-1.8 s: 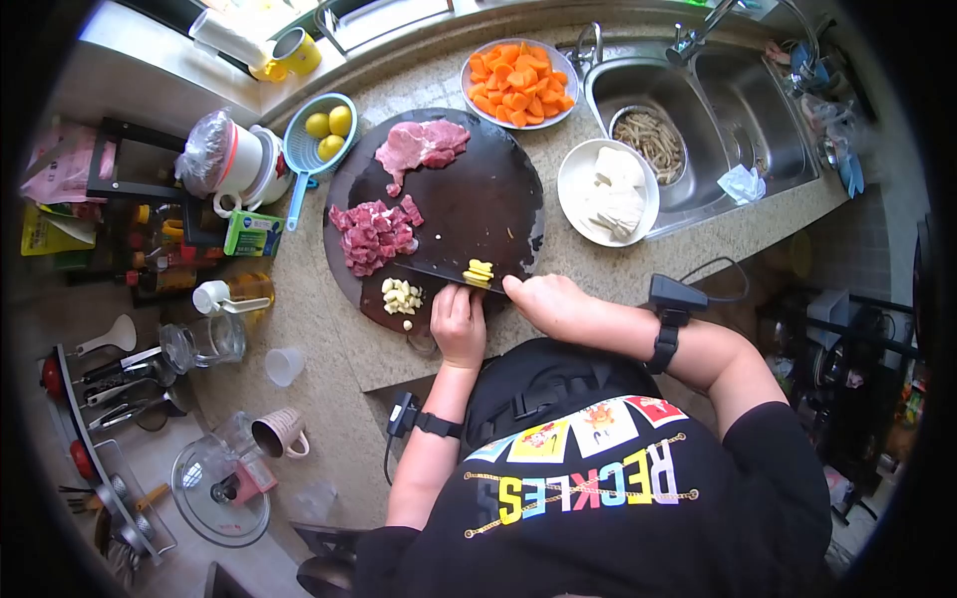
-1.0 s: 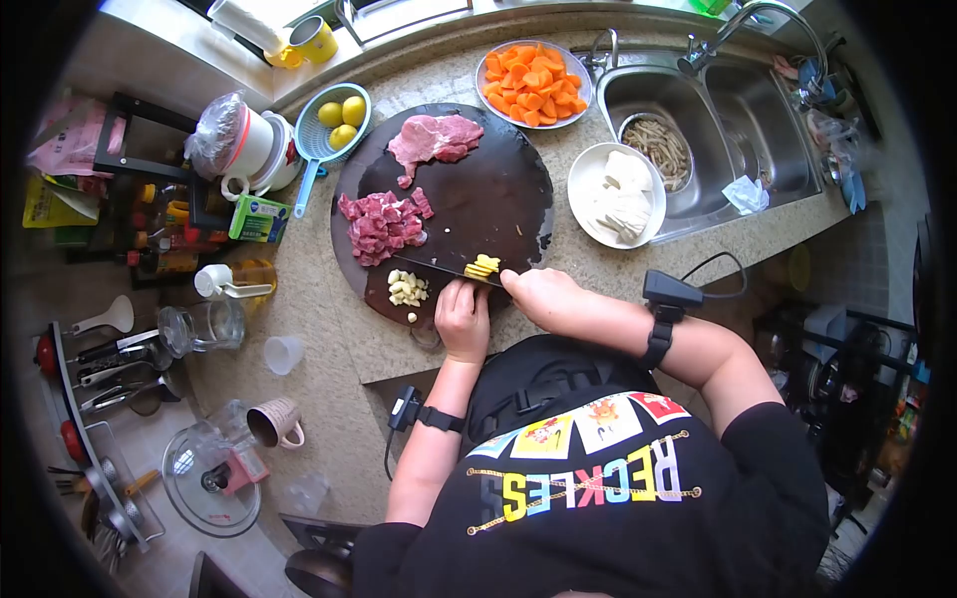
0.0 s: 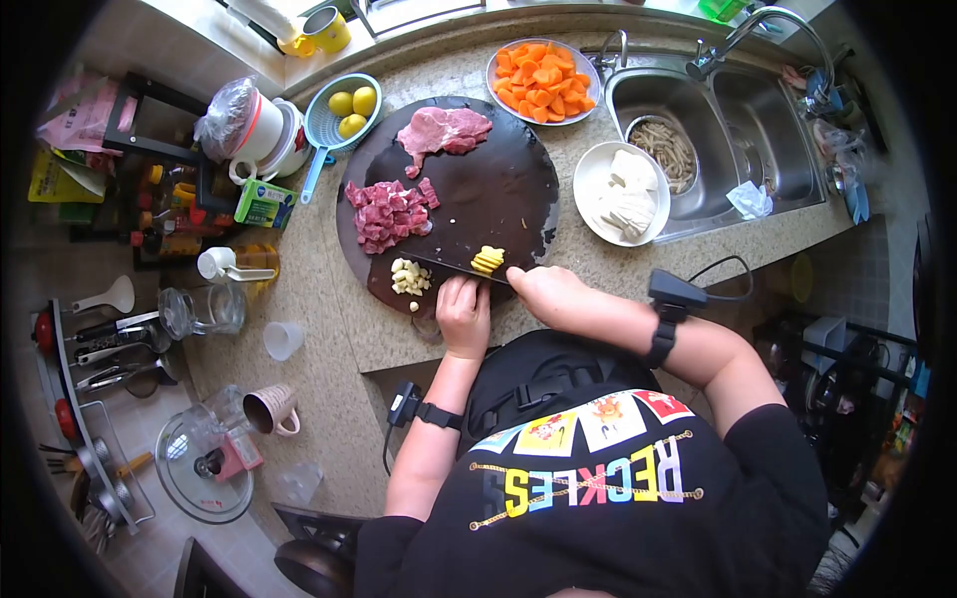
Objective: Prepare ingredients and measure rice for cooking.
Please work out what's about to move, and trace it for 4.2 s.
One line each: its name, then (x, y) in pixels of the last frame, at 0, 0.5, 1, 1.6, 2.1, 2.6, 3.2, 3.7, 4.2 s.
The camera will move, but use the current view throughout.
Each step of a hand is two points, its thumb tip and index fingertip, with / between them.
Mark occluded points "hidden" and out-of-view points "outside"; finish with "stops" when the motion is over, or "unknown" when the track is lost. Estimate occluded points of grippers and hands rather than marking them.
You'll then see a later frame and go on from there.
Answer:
cleaver with black handle: (474, 274) (488, 273) (497, 272) (497, 251) (504, 253) (516, 207) stops
left hand: (484, 280)/(478, 274) (481, 282)/(478, 278) (478, 282)/(478, 276) (489, 274)/(477, 264) (484, 271)/(473, 259) (461, 270)/(459, 277) (456, 274)/(445, 292) (573, 261)/(570, 278) (827, 216)/(844, 173)
right hand: (525, 291)/(523, 280) (539, 292)/(543, 282) (549, 293)/(551, 287) (546, 279)/(550, 269) (554, 291)/(557, 272) (554, 260)/(534, 226) (533, 257)/(545, 240) (736, 262)/(748, 285) (874, 228)/(880, 204)

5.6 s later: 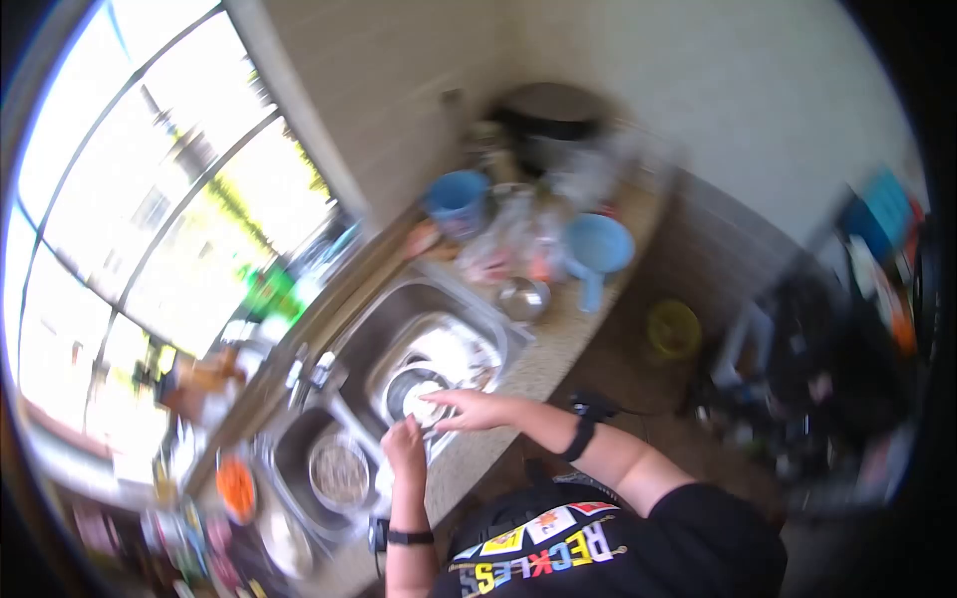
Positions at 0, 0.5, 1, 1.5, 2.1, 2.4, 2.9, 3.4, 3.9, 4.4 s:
left hand: (416, 414)/(418, 426) (389, 551)/(346, 541) outside outside unknown
right hand: (437, 422)/(422, 398) (439, 455)/(420, 436) outside outside unknown

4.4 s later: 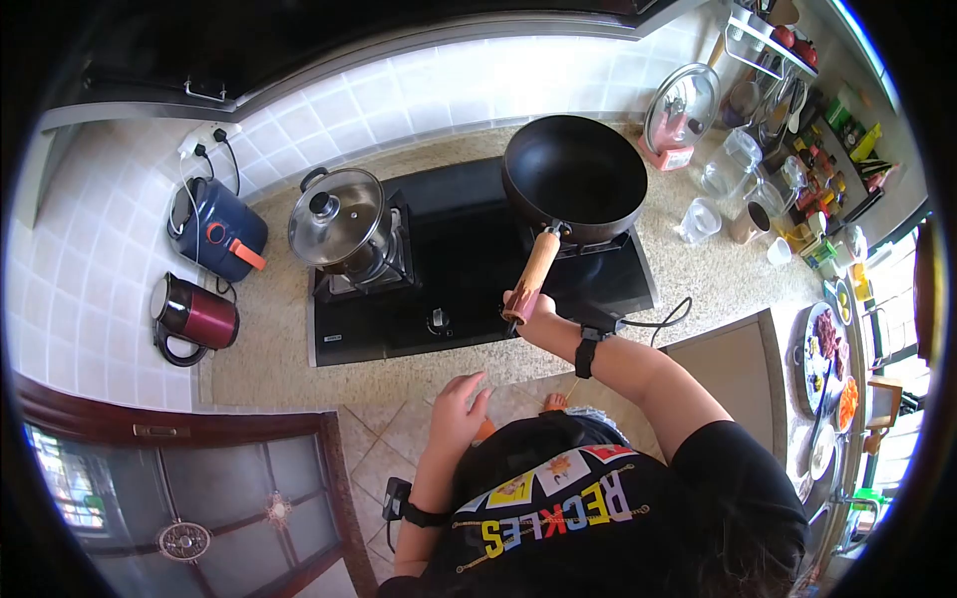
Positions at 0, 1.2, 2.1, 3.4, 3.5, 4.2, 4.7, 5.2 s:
left hand: (485, 389)/(482, 371) (454, 406)/(453, 388) (425, 421)/(420, 404) (460, 412)/(452, 395) (460, 412)/(453, 395) (457, 406)/(453, 390) (480, 324)/(481, 300) (520, 300)/(513, 278)

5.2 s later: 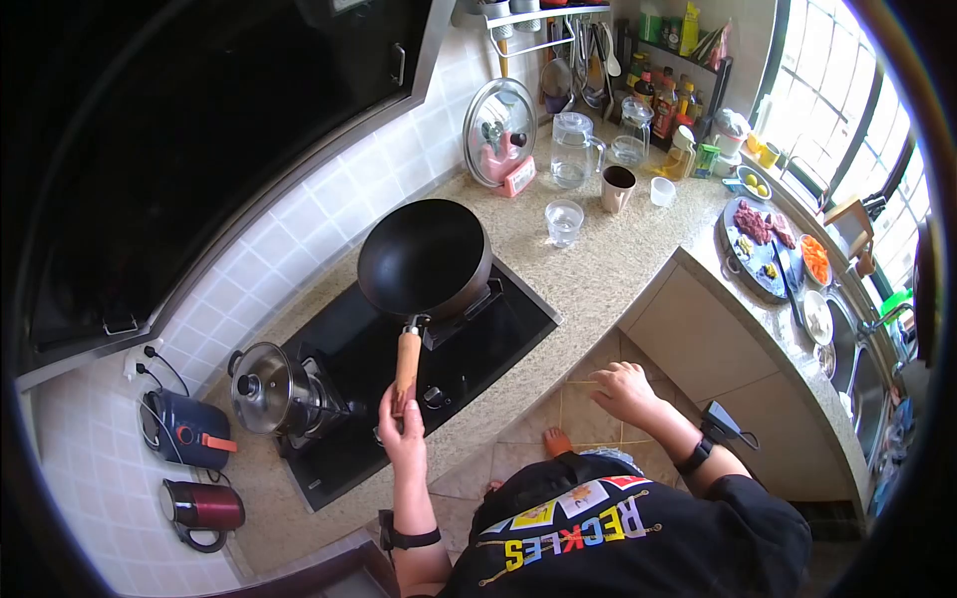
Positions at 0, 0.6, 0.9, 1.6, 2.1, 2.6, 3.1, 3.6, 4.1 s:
left hand: (410, 399)/(400, 382) (401, 395)/(387, 378) (393, 395)/(379, 377) (435, 403)/(425, 393) (535, 401)/(536, 390) (640, 338)/(640, 328) (699, 308)/(700, 301) (701, 295)/(704, 288) (685, 306)/(687, 300)
right hand: (595, 392)/(596, 378) (600, 369)/(598, 357) (594, 380)/(592, 367) (583, 407)/(581, 392) (595, 401)/(595, 386) (685, 343)/(684, 335) (732, 339)/(731, 331) (729, 330)/(732, 326) (721, 325)/(721, 320)

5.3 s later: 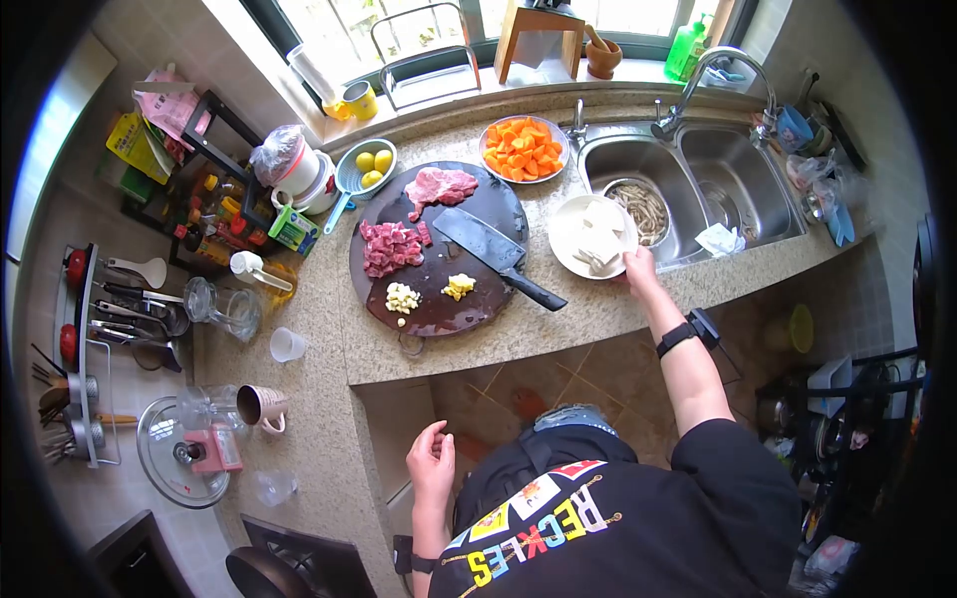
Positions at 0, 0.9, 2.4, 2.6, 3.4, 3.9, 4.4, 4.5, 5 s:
white plate of tofu: (592, 236) (391, 424) (319, 497) (354, 496) (780, 291) (812, 189) (813, 145) (817, 143) (820, 153)
left hand: (446, 432)/(442, 420) (412, 497)/(402, 487) (307, 561)/(296, 553) (305, 545)/(290, 531) (785, 305)/(788, 270) (810, 205)/(807, 180) (808, 159)/(795, 137) (810, 154)/(798, 133) (816, 162)/(804, 140)
right hand: (622, 248)/(617, 241) (433, 390)/(427, 389) (354, 477)/(352, 472) (401, 472)/(395, 468) (775, 302)/(767, 299) (817, 207)/(815, 211) (813, 150)/(815, 153) (816, 147)/(818, 149) (820, 154)/(821, 156)

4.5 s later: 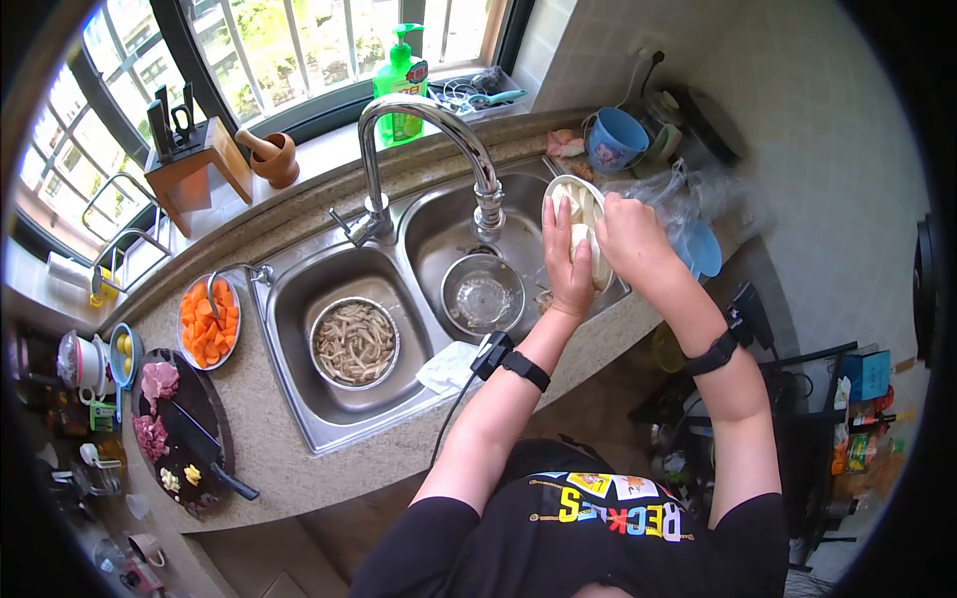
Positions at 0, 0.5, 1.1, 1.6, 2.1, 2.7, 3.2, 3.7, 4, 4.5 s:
white plate of tofu: (577, 236) (598, 234) (503, 329) (397, 512) outside outside outside outside stops
left hand: (585, 237)/(565, 196) (612, 235)/(589, 197) (412, 403)/(410, 380) (359, 588)/(349, 578) outside outside outside unknown
right hand: (604, 216)/(613, 214) (627, 213)/(632, 212) (550, 321)/(537, 315) (432, 494)/(417, 493) outside outside/(214, 597) outside/(211, 594) outside outside (182, 595)/(173, 578)

